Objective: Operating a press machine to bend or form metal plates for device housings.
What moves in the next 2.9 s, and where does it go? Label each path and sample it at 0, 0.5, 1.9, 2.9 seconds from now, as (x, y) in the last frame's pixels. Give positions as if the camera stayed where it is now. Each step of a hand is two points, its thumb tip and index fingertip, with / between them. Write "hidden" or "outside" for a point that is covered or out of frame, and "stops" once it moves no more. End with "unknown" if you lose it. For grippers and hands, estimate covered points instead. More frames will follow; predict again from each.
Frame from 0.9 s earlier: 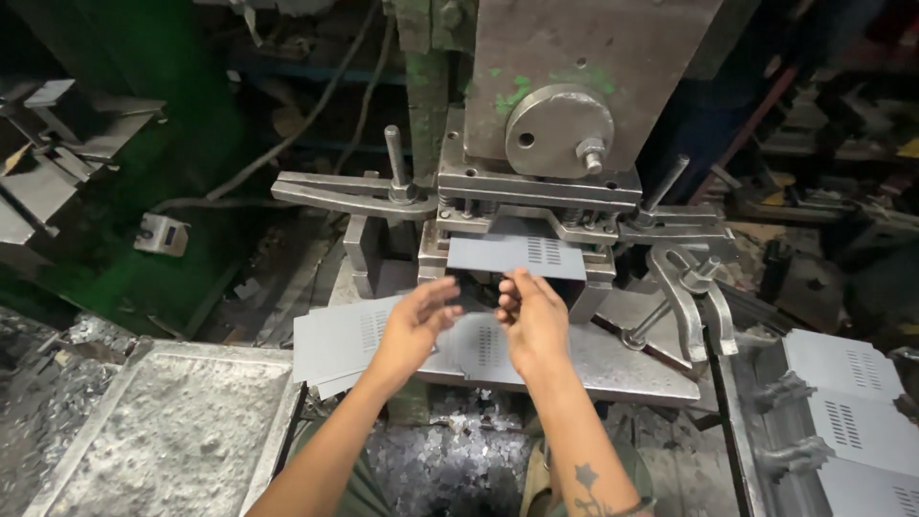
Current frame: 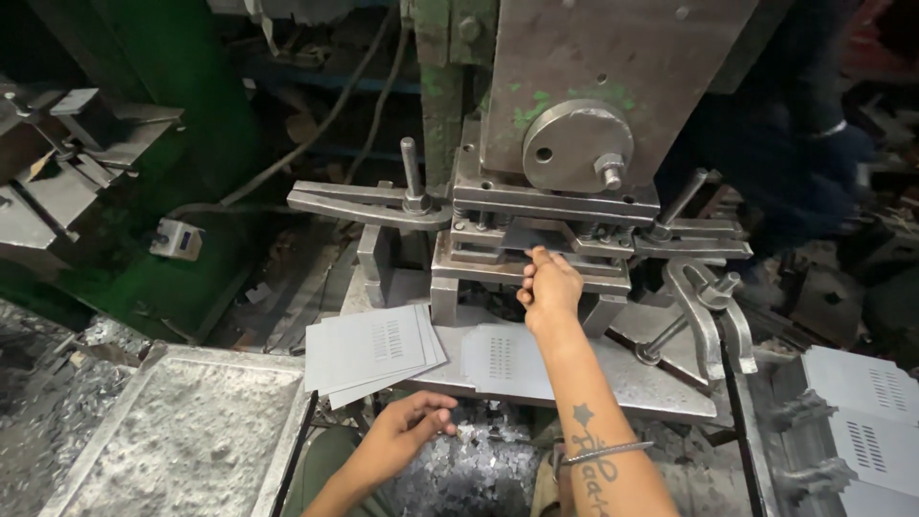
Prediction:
gray slotted metal plate: (534, 241) (532, 238) (543, 311) (539, 244)
left hand: (442, 417)/(454, 408) (421, 428)/(434, 420) (483, 322)/(481, 326) (395, 420)/(407, 417)
right hand: (542, 248)/(531, 250) (538, 246)/(529, 247) (558, 372)/(557, 367) (523, 255)/(518, 251)

